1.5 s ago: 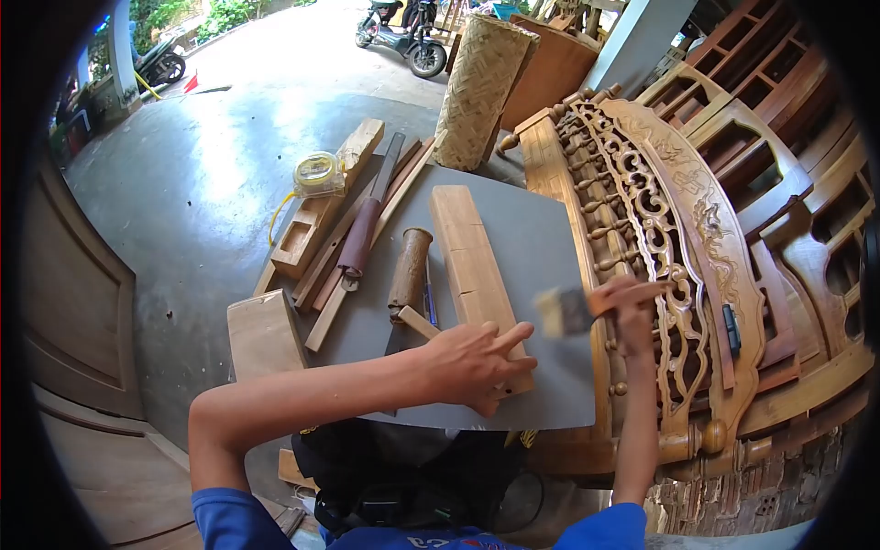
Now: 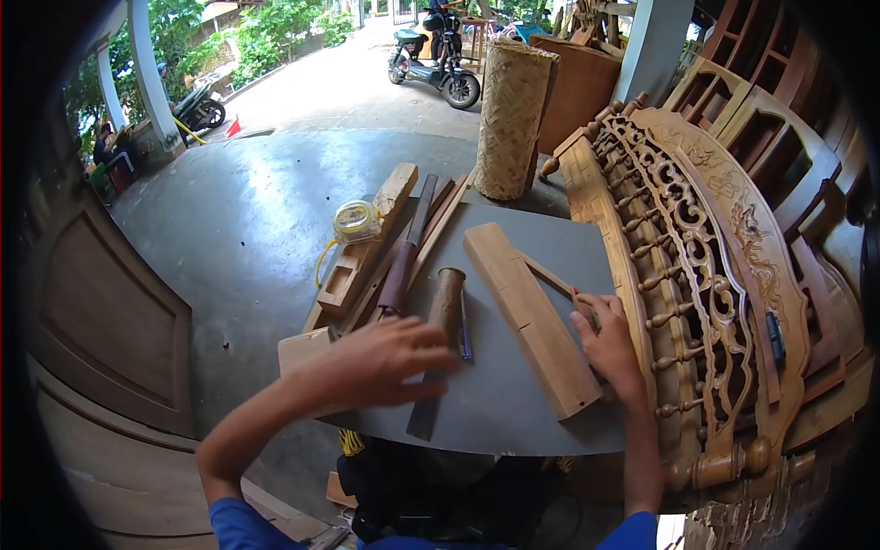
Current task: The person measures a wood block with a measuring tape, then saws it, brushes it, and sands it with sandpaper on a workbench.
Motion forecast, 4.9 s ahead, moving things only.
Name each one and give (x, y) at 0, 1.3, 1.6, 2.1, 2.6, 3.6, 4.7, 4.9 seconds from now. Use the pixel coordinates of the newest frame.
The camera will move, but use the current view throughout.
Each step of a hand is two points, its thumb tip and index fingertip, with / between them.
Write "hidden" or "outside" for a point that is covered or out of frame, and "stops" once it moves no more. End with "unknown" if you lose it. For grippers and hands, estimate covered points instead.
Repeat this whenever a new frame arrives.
plain wood block: (532, 319) (491, 407) (561, 354) (538, 329) (535, 329) (555, 389) (533, 419) (533, 419)
wood block with carved recesses: (369, 241) (369, 241) (369, 241) (369, 241) (369, 241) (366, 235) (589, 385) (582, 398)
paintbrush with orange handle: (587, 313) (598, 328) stops
yellow tape measure: (356, 221) (356, 221) (356, 221) (368, 215) (456, 231) (451, 241) stops
left hand: (444, 392)/(451, 366) (459, 446)/(510, 377) (429, 411)/(442, 361) (388, 236)/(364, 195) (466, 260)/(463, 216) (386, 209)/(362, 218) (590, 411)/(593, 377) (591, 425)/(588, 390)
right hand: (568, 323)/(579, 296) (570, 478)/(574, 401) (590, 440)/(613, 375) (545, 410)/(566, 369) (544, 408)/(567, 368) (599, 479)/(610, 439) (618, 435)/(627, 409) (613, 440)/(645, 396)

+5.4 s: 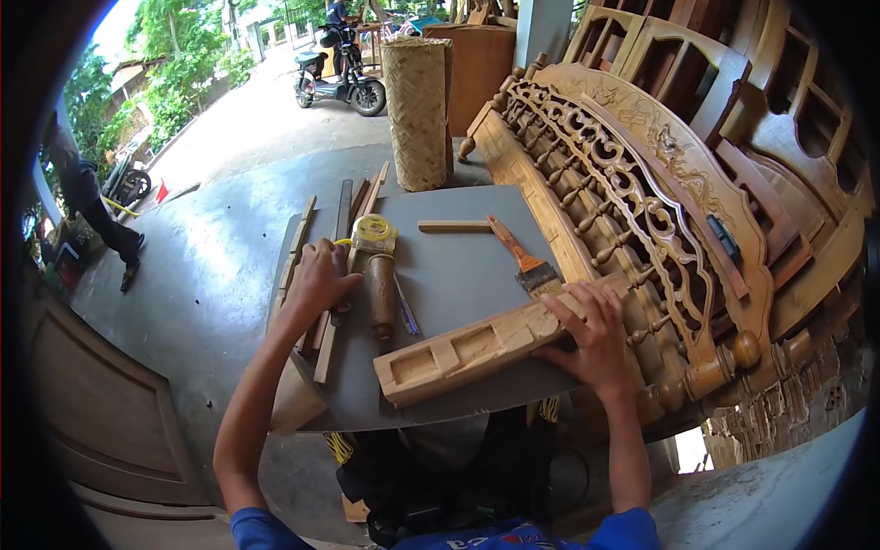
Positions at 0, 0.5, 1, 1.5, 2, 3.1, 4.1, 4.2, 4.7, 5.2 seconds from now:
plain wood block: (488, 370) (488, 370) (488, 370) (477, 364) (473, 344) (545, 265) (529, 262) stops
wood block with carved recesses: (506, 338) (509, 328) (506, 326) (506, 324) (496, 312) (534, 225) (452, 258) (445, 259) (458, 260) (467, 252)
maroon sandpaper roll: (338, 268) (310, 245) (306, 257) (302, 269) stops
long metal saw blade: (341, 231) (341, 231) (341, 231) (327, 243) hidden (329, 297) (348, 219) (386, 211) (540, 241) (532, 240)
left hand: (356, 276)/(330, 256) (327, 253)/(306, 236) (346, 211)/(328, 222) (318, 201)/(318, 205) (332, 190)/(325, 193) (383, 275)/(354, 247) (314, 121)/(363, 140) (334, 126)/(383, 135) (440, 281)/(442, 235) (458, 274)/(436, 250)
right hand: (537, 351)/(546, 297) (535, 343)/(544, 287) (533, 353)/(540, 294) (519, 342)/(498, 304) (508, 337)/(499, 293) (526, 247)/(555, 209) (443, 261)/(447, 212) (462, 250)/(452, 222) (529, 316)/(526, 300) (530, 320)/(496, 299)

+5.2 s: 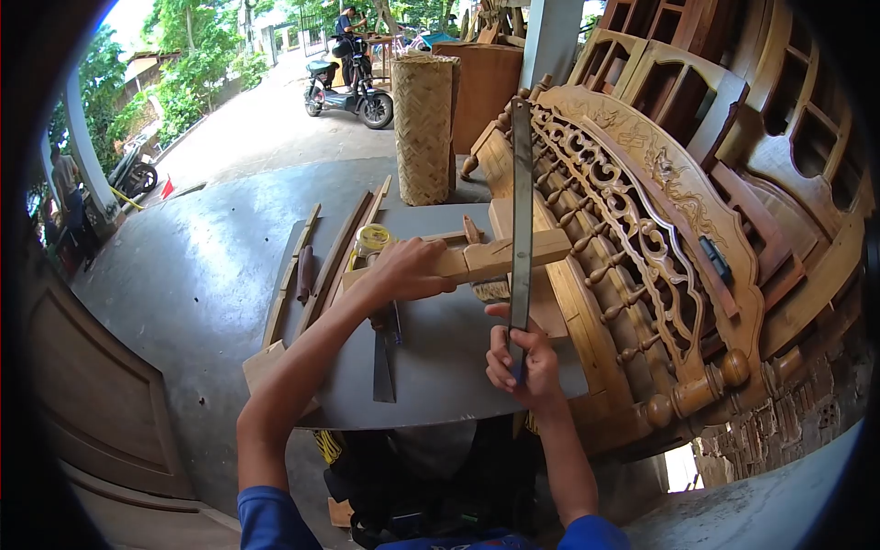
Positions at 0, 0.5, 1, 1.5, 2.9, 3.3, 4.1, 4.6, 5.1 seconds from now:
wood block with carved recesses: (461, 264) (455, 267) (461, 269) (461, 269) (444, 248) (442, 248) (438, 247) stops
long metal saw blade: (521, 254) (496, 245) (468, 223) (485, 250) (446, 218) (449, 231) (471, 299) (474, 313) (473, 317)
left hand: (452, 285)/(432, 262) (459, 267)/(443, 237) (500, 235)/(473, 233) (447, 262)/(437, 213) (428, 263)/(420, 243) (424, 258)/(421, 243) (420, 260)/(416, 242) stops
right hand: (516, 329)/(485, 308) (494, 313)/(467, 298) (643, 256)/(689, 195) (484, 291)/(482, 272) (454, 267)/(460, 216) (456, 270)/(459, 222) (480, 367)/(486, 309) (483, 367)/(484, 308) (484, 383)/(489, 324)

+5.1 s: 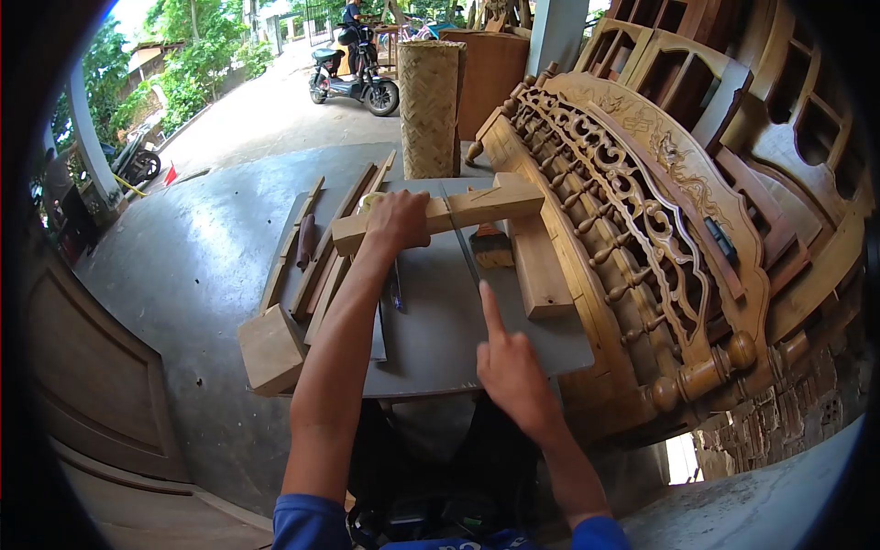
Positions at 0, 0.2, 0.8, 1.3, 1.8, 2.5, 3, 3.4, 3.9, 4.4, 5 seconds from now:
long metal saw blade: (476, 278) (445, 197) (458, 244) (460, 244) (459, 245) (446, 216) (551, 299) (504, 285) (500, 284) (480, 271) (478, 293)
right hand: (487, 348)/(492, 286) (449, 228)/(456, 183) (468, 301)/(472, 247) (471, 301)/(473, 246) (466, 307)/(473, 254) (456, 260)/(460, 212) (562, 404)/(573, 336) (514, 346)/(516, 321) (508, 350)/(515, 296) (494, 342)/(500, 287) (501, 372)/(499, 311)

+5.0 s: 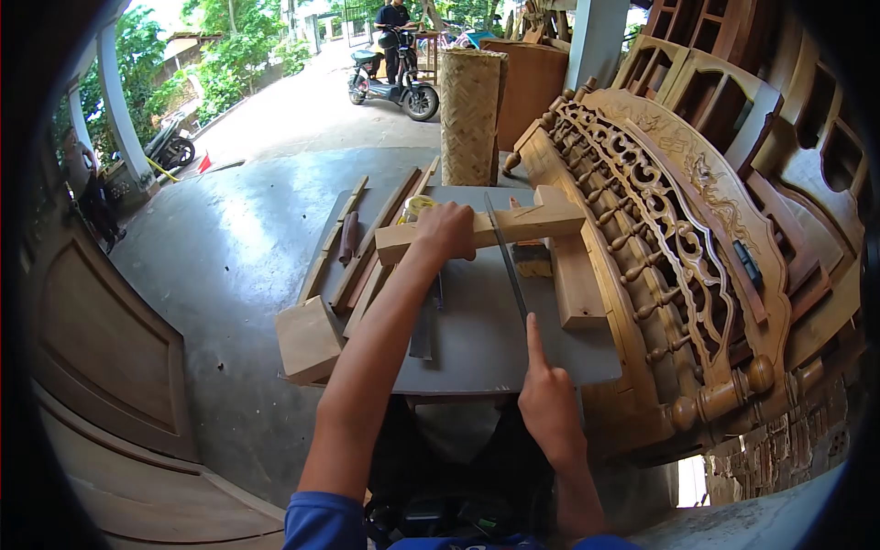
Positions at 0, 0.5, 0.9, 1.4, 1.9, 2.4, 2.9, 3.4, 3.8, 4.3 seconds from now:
long metal saw blade: (520, 300) (486, 210) (481, 209) (491, 211) (482, 207) (482, 208) (488, 223) (494, 241) (481, 213) (478, 215)
right hand: (536, 378)/(539, 319) (499, 256)/(501, 207) (495, 241)/(495, 202) (502, 251)/(503, 209) (495, 224)/(489, 185) (497, 247)/(495, 205) (503, 268)/(502, 229) (511, 290)/(509, 247) (494, 246)/(490, 206) (496, 265)/(493, 217)

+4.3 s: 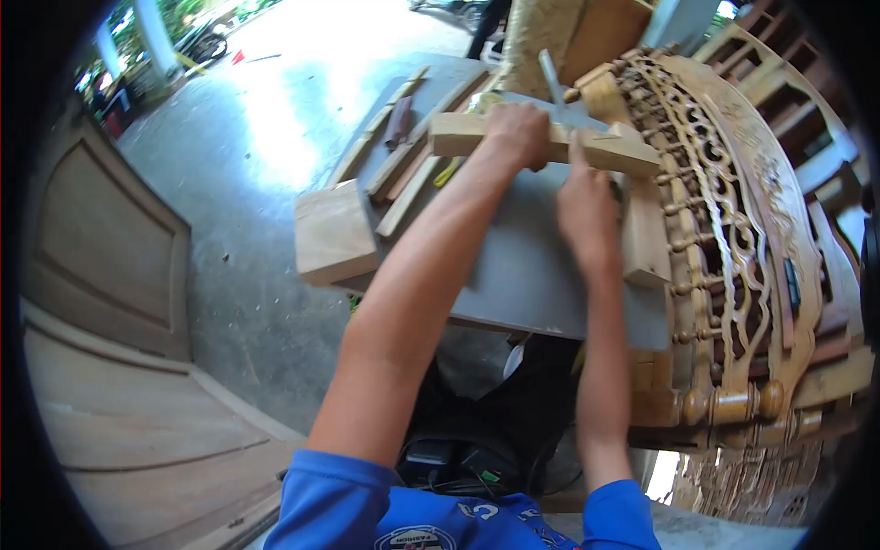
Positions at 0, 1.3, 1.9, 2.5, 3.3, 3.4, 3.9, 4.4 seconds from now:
wood block with carved recesses: (547, 142) (564, 145) (562, 145) (578, 146) stops
long metal saw blade: (568, 128) (581, 125) (593, 179) (618, 263) (596, 129) (604, 162) (604, 200) (615, 251)
left hand: (532, 164)/(528, 139) (545, 161)/(544, 141) (537, 160)/(539, 141) (559, 167)/(559, 136) stops
right hand: (577, 189)/(584, 135) (584, 165)/(597, 119) (589, 246)/(605, 187) (605, 350)/(637, 292) (594, 177)/(611, 135) (594, 226)/(615, 176) (599, 262)/(617, 213) (603, 326)/(631, 267)

